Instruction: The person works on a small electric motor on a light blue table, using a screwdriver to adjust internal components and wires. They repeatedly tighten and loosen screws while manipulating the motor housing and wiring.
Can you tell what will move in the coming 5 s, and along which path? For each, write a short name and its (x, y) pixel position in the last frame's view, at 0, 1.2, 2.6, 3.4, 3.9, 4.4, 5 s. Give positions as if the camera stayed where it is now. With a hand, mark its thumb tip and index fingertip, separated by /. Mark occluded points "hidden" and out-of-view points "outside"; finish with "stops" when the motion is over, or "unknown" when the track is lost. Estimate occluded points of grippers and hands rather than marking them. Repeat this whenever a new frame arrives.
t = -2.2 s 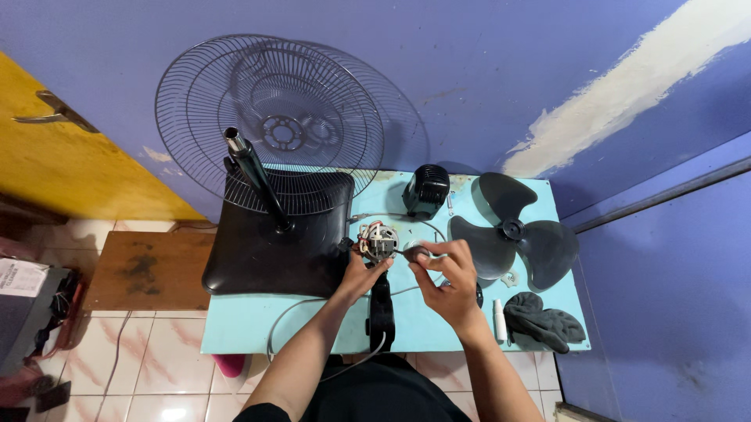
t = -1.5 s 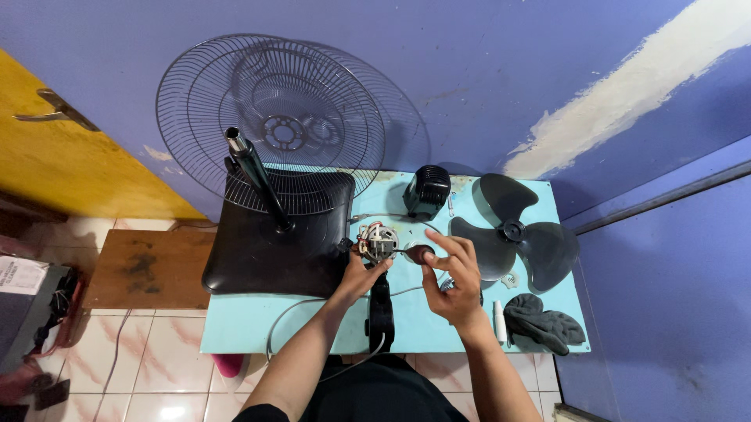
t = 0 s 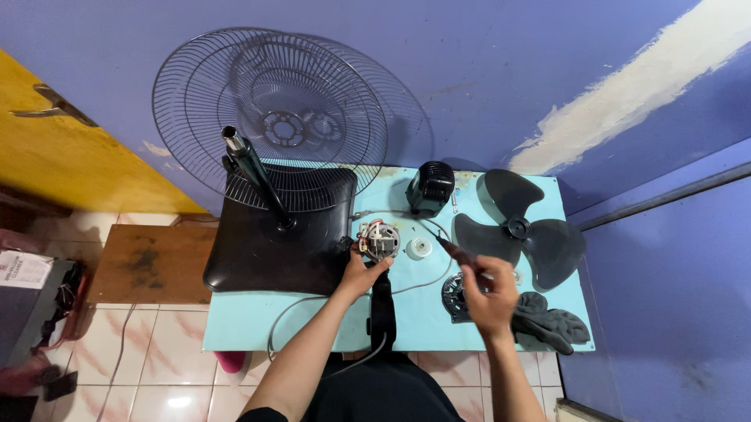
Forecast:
screwdriver with dark brown handle: (449, 247) (404, 259) (401, 274) (401, 274) (401, 274) hidden hidden
left hand: (391, 261)/(366, 241) (392, 264)/(365, 241) (377, 250)/(364, 244) stops
right hand: (465, 270)/(477, 263) (408, 259)/(405, 255) (396, 242)/(396, 236) (402, 246)/(401, 241) (389, 257)/(390, 249) (385, 256)/(385, 249) (389, 258)/(379, 246)

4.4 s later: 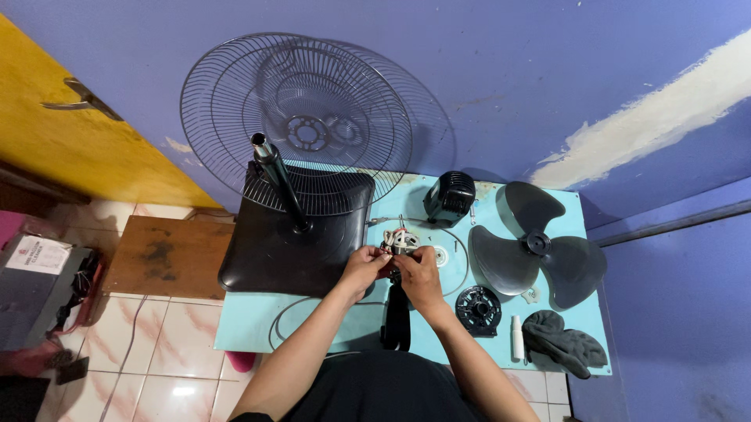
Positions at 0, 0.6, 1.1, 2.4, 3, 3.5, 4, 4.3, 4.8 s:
left hand: (386, 254)/(386, 255) (386, 255)/(384, 255) (386, 253)/(388, 254) (386, 256)/(384, 239) (386, 257)/(384, 251) stops
right hand: (397, 263)/(398, 256) (401, 265)/(392, 253) (395, 261)/(395, 252) (398, 263)/(407, 243) (397, 264)/(407, 244) (395, 263)/(405, 245) (395, 262)/(405, 245) (393, 263)/(403, 245) (415, 285)/(425, 273)

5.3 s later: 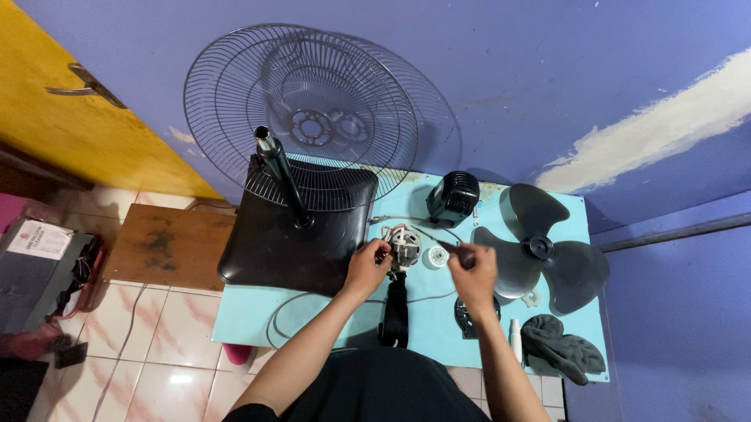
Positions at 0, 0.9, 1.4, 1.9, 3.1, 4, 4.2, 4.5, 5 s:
screwdriver with dark brown handle: (451, 249) (441, 255) (436, 256) (426, 261) (412, 253) stops
right hand: (453, 255)/(463, 247) (451, 249)/(463, 243) (443, 252)/(456, 243) (426, 267)/(436, 251) (412, 261)/(420, 250) (416, 262)/(413, 257) (419, 263)/(414, 253) (421, 264)/(421, 256) (404, 262)/(413, 255)

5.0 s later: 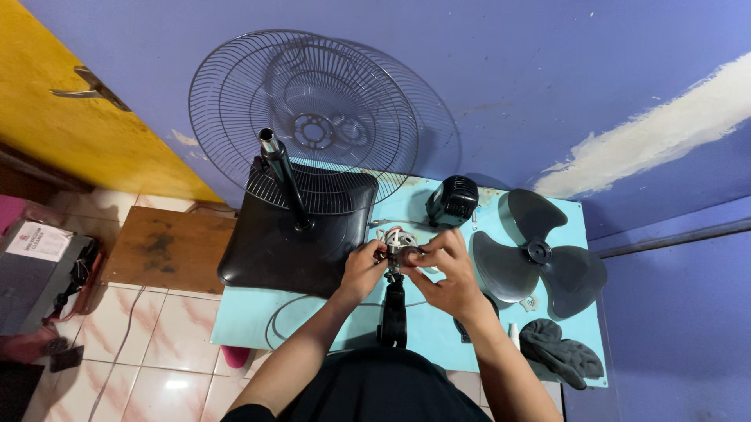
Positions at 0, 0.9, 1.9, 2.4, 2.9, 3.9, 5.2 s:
screwdriver with dark brown handle: (406, 256) (405, 257) (407, 257) (405, 258) (403, 260) (425, 259) (413, 237)
right hand: (404, 266)/(413, 259) (401, 267)/(410, 259) (400, 268)/(412, 260) (403, 270)/(414, 266) (395, 273)/(408, 265) (428, 281)/(440, 282) (397, 267)/(416, 243)

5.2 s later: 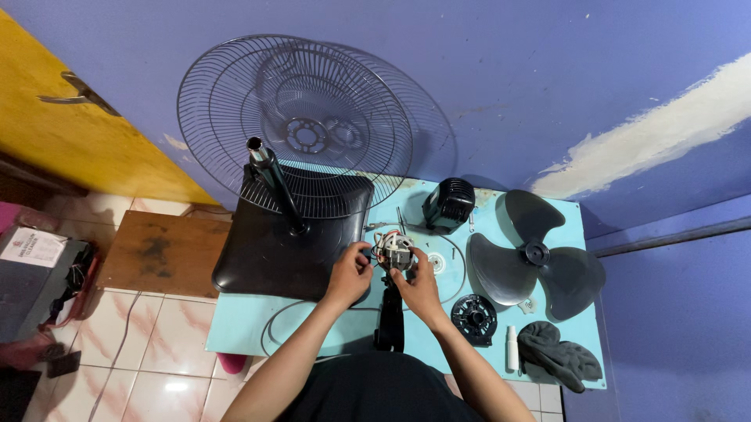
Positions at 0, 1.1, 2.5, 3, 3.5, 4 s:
screwdriver with dark brown handle: (408, 244) (408, 244) (434, 248) (464, 265) (424, 267) (422, 269)
left hand: (372, 267)/(368, 247) (378, 268)/(374, 262) stops
right hand: (393, 271)/(412, 246) (394, 271)/(413, 245) (438, 259)/(449, 249) (487, 265)/(508, 249) (427, 266)/(447, 252) (420, 269)/(438, 255)

